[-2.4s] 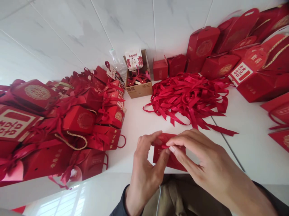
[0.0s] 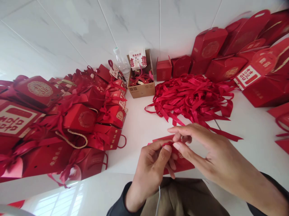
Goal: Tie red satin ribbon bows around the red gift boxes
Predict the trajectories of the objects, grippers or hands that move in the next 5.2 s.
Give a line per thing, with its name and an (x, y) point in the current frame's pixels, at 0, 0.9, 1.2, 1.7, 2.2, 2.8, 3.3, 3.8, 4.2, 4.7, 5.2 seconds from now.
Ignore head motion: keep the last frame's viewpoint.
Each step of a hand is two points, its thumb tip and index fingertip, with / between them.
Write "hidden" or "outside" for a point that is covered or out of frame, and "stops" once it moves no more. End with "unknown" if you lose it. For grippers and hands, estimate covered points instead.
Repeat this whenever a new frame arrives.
small red gift box with gold characters: (178, 157) (175, 155) (177, 157) (175, 156) (172, 156) stops
red satin ribbon: (172, 143) (170, 148) (171, 151) (173, 151) (172, 151) (168, 153) (168, 157) (171, 155) (171, 156) (170, 149) (170, 151)
left hand: (177, 144)/(182, 151) (175, 151)/(171, 143) (167, 156)/(174, 144) (168, 158)/(176, 158) (166, 164)/(172, 162) (162, 160)/(167, 159) (157, 160)/(163, 157) (160, 158)/(162, 158) (157, 159)/(162, 155) (157, 161)/(160, 152) (154, 164)/(158, 152)
right hand: (178, 140)/(169, 134) (182, 150)/(168, 133) (177, 149)/(167, 137) (173, 147)/(170, 151) (181, 142)/(180, 148) (177, 145)/(173, 144) (180, 143)/(177, 147) (176, 150)/(172, 141) (180, 152)/(168, 135) (180, 141)/(178, 144) (183, 139)/(180, 141)

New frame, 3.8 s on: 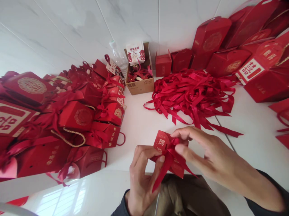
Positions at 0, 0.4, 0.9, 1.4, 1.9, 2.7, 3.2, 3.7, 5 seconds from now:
red satin ribbon: (170, 152) (170, 153) (169, 146) (169, 148) (168, 150) (171, 149) (173, 141) (168, 147) (172, 151)
left hand: (159, 156)/(161, 155) (156, 156)/(161, 153) (156, 159)/(159, 150) (153, 162)/(157, 149) (152, 157)/(156, 152) (164, 177)/(163, 166) (171, 143)/(172, 139) (154, 132)/(153, 131) (161, 167)/(167, 170)
right hand: (175, 147)/(172, 139) (179, 150)/(168, 133) (179, 138)/(177, 141) (183, 136)/(180, 138) (184, 142)/(183, 139) (188, 158)/(188, 159) (181, 140)/(178, 143) (180, 140)/(177, 139) (179, 136)/(179, 141)

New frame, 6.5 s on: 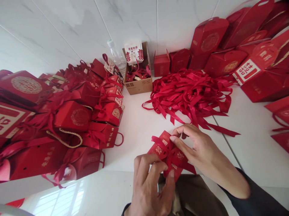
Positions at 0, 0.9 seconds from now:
left hand: (163, 169)/(168, 173) (154, 171)/(150, 159)
right hand: (173, 136)/(174, 139) (199, 147)/(191, 138)

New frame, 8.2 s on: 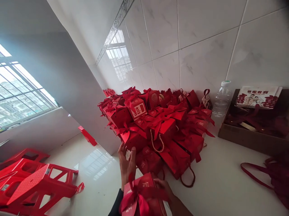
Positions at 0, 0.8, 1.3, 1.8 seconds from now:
small red gift box with gold characters: (144, 197) (156, 197) (161, 191) (158, 189)
red satin ribbon: (136, 194) (151, 195) (156, 185) (152, 183)
right hand: outside/(148, 180) (169, 207)/(164, 182) outside/(169, 173) (177, 195)/(172, 182)

